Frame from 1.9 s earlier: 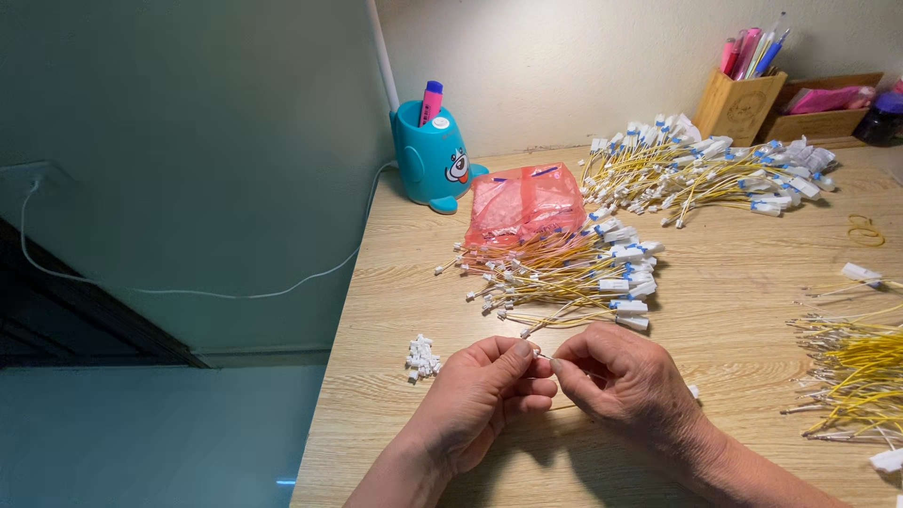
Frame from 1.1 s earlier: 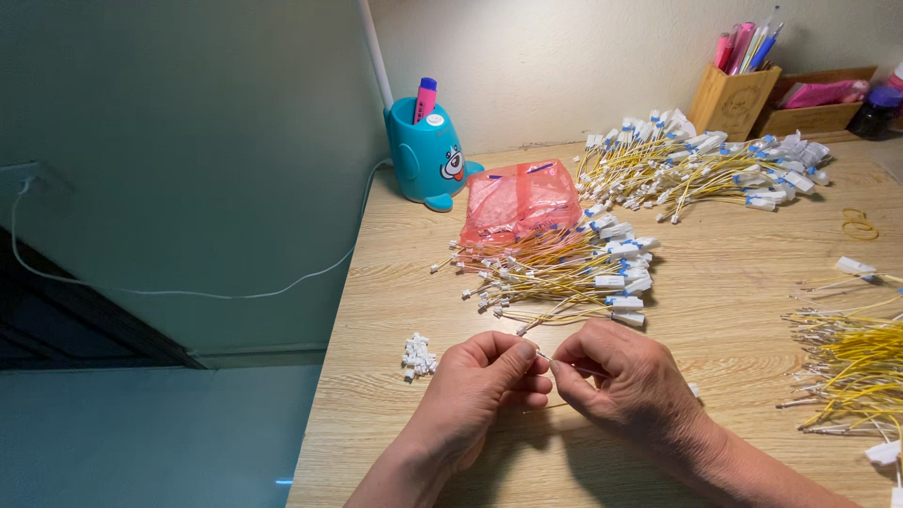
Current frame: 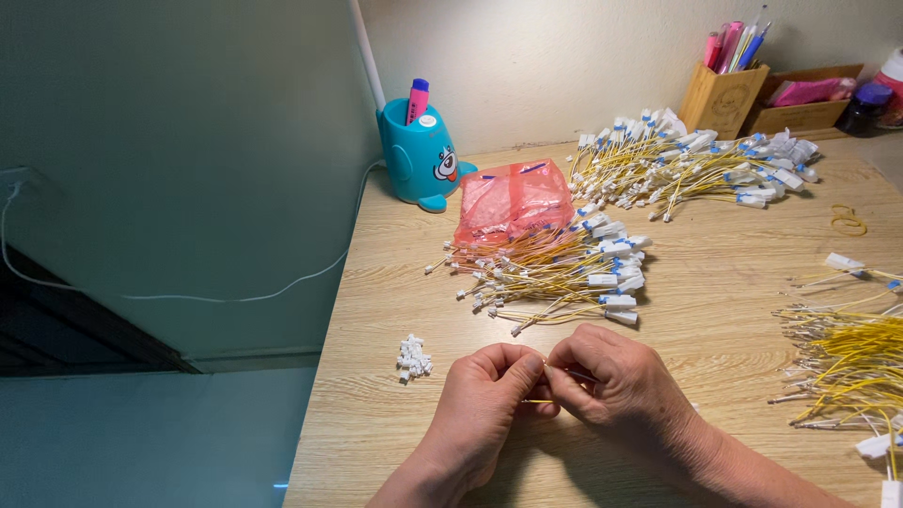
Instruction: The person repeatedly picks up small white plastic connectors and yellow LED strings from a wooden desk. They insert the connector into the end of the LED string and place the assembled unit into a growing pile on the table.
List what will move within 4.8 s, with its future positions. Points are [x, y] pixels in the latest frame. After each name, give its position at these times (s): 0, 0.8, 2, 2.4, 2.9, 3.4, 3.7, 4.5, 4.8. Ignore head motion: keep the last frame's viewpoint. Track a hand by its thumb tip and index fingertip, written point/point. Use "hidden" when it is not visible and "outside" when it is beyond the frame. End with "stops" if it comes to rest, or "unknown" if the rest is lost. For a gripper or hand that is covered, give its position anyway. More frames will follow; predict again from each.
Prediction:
yellow LED string with white and blue end: [583, 382] [586, 370] [573, 386] [558, 362] [556, 358] [571, 354] [570, 351] [572, 350] [577, 358]
small white plastic connector: [543, 360] [535, 351] [518, 335] [509, 333] [512, 333] [519, 335] stops
left hand: [543, 356]/[546, 371] [531, 345]/[537, 359] [511, 334]/[517, 339] [503, 327]/[513, 343] [507, 330]/[515, 343] [512, 329]/[519, 344] stops
right hand: [551, 369]/[561, 377] [547, 356]/[551, 361] [554, 343]/[553, 350] [533, 400]/[523, 370] [538, 367]/[528, 353] [544, 354]/[546, 359] [546, 356]/[545, 350] [542, 343]/[554, 353] [539, 343]/[553, 358]

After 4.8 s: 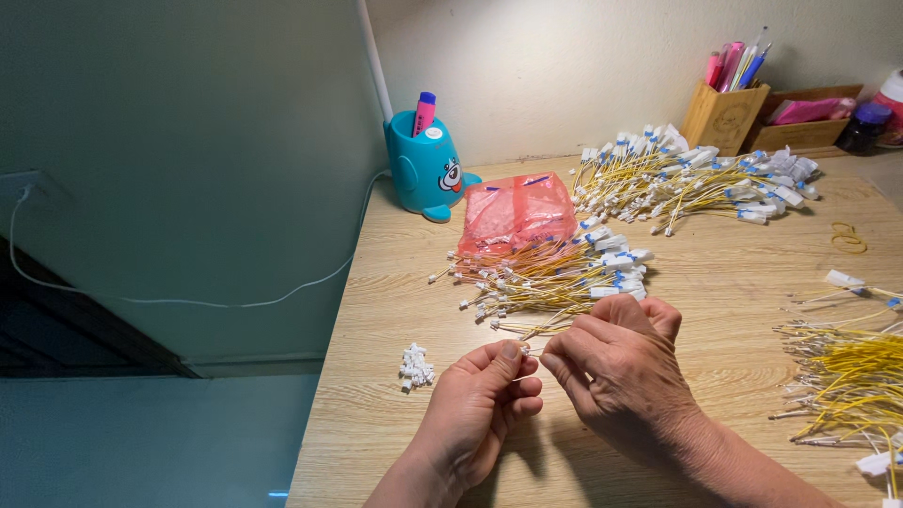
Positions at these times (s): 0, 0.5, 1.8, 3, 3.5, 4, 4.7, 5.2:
yellow LED string with white and blue end: [578, 370] [578, 367] [567, 354] [549, 323] [550, 324] [547, 326] [568, 346] [565, 348]
small white plastic connector: [525, 349] [526, 349] [527, 346] [462, 324] [472, 325] [471, 323] [507, 340] [525, 345]
left hand: [516, 346]/[522, 355] [518, 346]/[526, 356] [518, 343]/[526, 351] [456, 319]/[440, 310] [462, 319]/[450, 316] [463, 320]/[449, 320] [496, 336]/[489, 335] [515, 343]/[519, 343]
right hand: [541, 354]/[555, 369] [544, 354]/[558, 366] [537, 362]/[553, 351] [599, 335]/[589, 288] [607, 329]/[597, 282] [599, 332]/[593, 319] [531, 356]/[532, 334] [538, 344]/[542, 347]

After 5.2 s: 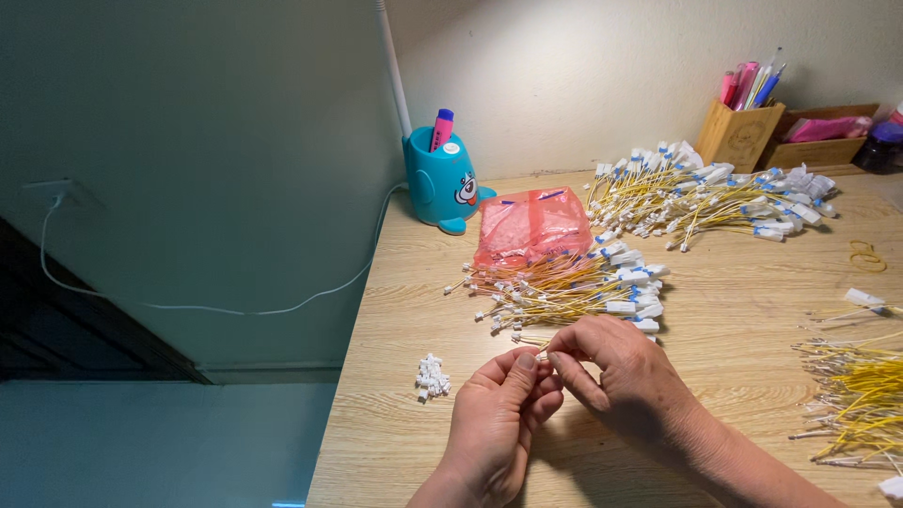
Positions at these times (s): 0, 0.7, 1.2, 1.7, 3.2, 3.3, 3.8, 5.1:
yellow LED string with white and blue end: [581, 361] [567, 356] [564, 345] [571, 356] [573, 372] [572, 372] [645, 384] [604, 378]
small white plastic connector: [540, 357] [544, 358] [538, 356] [545, 358] [547, 367] [548, 368] [555, 367] [559, 372]
left hand: [531, 355]/[535, 355] [534, 358]/[538, 356] [531, 356]/[535, 353] [535, 359]/[541, 356] [540, 360]/[550, 364] [540, 361]/[548, 366] [549, 362]/[555, 371] [552, 368]/[549, 360]
right hand: [554, 356]/[558, 360] [557, 354]/[561, 360] [569, 344]/[574, 348] [563, 359]/[570, 360] [569, 355]/[585, 370] [569, 357]/[585, 370] [566, 356]/[593, 382] [574, 376]/[574, 388]

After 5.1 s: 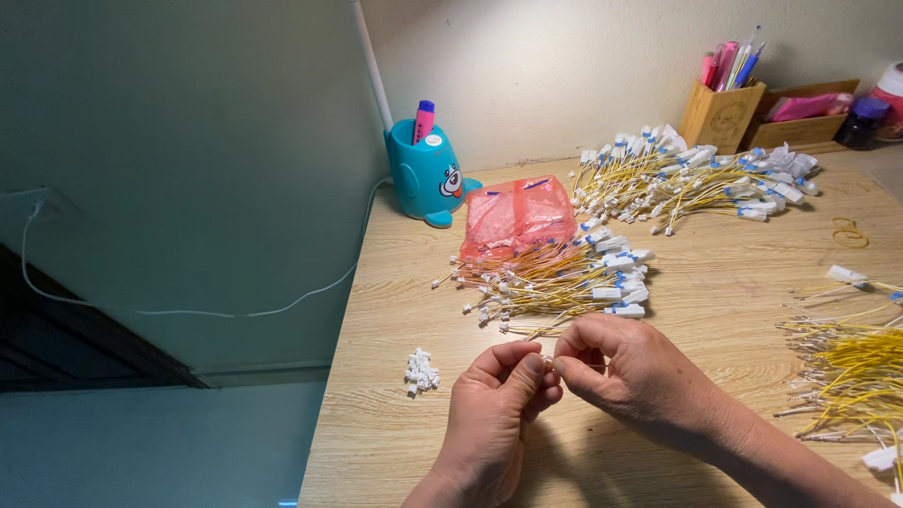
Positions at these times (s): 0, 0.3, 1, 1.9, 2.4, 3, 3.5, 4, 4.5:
yellow LED string with white and blue end: [593, 365] [595, 365] [578, 363] [543, 337] [554, 326] [557, 326] [562, 321] [564, 297] [564, 297]
small white plastic connector: [547, 361] [547, 358] [543, 360] [461, 318] [469, 321] [477, 326] [482, 324] hidden hidden
yellow LED string with white and blue end: [840, 292] [840, 292] [840, 292] [840, 292] [840, 292] [840, 292] [840, 292] [840, 292] [881, 289]
left hand: [540, 358]/[537, 350] [538, 356]/[535, 350] [537, 356]/[543, 361] [452, 316]/[460, 316] [463, 321]/[471, 322] [468, 322]/[479, 326] [473, 322]/[478, 321] [473, 325]/[470, 308] [483, 339]/[487, 322]
right hand: [562, 364]/[563, 376] [555, 365]/[561, 377] [551, 366]/[556, 378] [598, 341]/[584, 353] [617, 320]/[606, 332] [617, 311]/[611, 331] [611, 294]/[605, 310] [680, 232]/[679, 238] [837, 273]/[871, 286]

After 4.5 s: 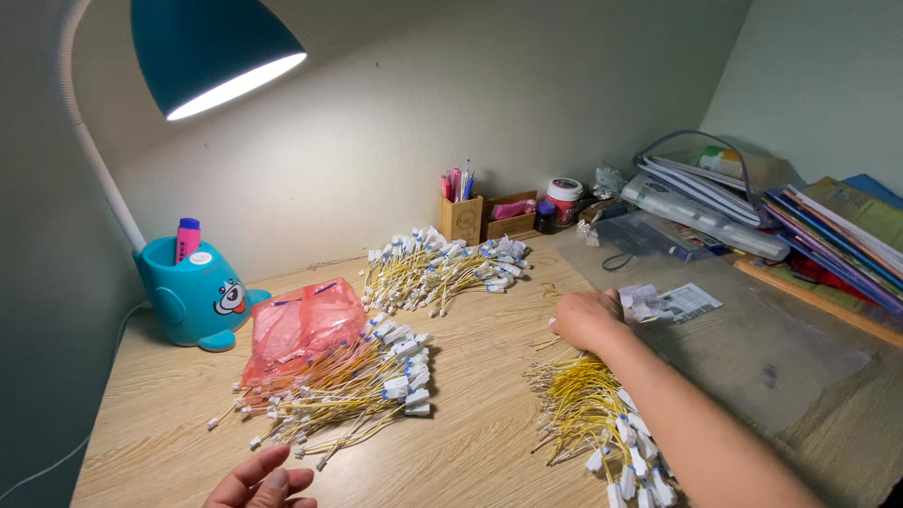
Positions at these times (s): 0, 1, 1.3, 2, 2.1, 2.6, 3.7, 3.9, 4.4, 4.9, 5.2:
yellow LED string with white and blue end: [578, 330] [433, 394] [385, 429] [375, 432] [380, 434] [409, 449] [398, 463] [399, 461] [404, 483] [395, 478] [399, 477]
left hand: [283, 472]/[287, 449] [316, 476]/[338, 452] [331, 475]/[346, 467] [295, 465]/[280, 449] [300, 469]/[284, 451] [345, 479]/[335, 457] [328, 475]/[333, 481] [331, 476]/[338, 485] [325, 474]/[337, 475] stops
right hand: [551, 326]/[571, 330] [465, 334]/[453, 328] [403, 389]/[396, 385] [421, 406]/[417, 403] [421, 409]/[417, 408] [414, 434]/[406, 412] [370, 479]/[364, 484] [367, 474]/[364, 478] [369, 468]/[372, 482] stops

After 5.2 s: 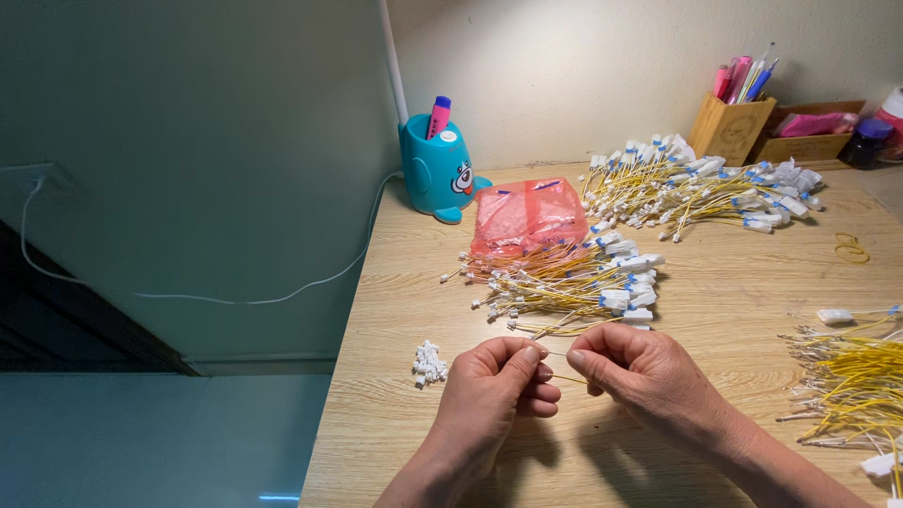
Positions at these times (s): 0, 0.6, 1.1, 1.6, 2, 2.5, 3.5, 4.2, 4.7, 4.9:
small white plastic connector: hidden hidden hidden hidden hidden [435, 341] [533, 359] [539, 366] [541, 374] [542, 376]
left hand: [537, 348]/[545, 356] [546, 353]/[547, 369] [544, 355]/[544, 372] [418, 335]/[419, 323] [445, 348]/[441, 353] [446, 333]/[456, 340] [538, 364]/[537, 354] [543, 375]/[537, 348] [543, 382]/[538, 350] [545, 384]/[539, 352]
right hand: [572, 357]/[571, 367] [571, 366]/[571, 371] [570, 370]/[574, 379] [570, 372]/[574, 386] [569, 372]/[573, 386] [567, 372]/[571, 385] [570, 370]/[569, 376] [573, 368]/[574, 375] [574, 376]/[583, 386] [573, 377]/[582, 387]

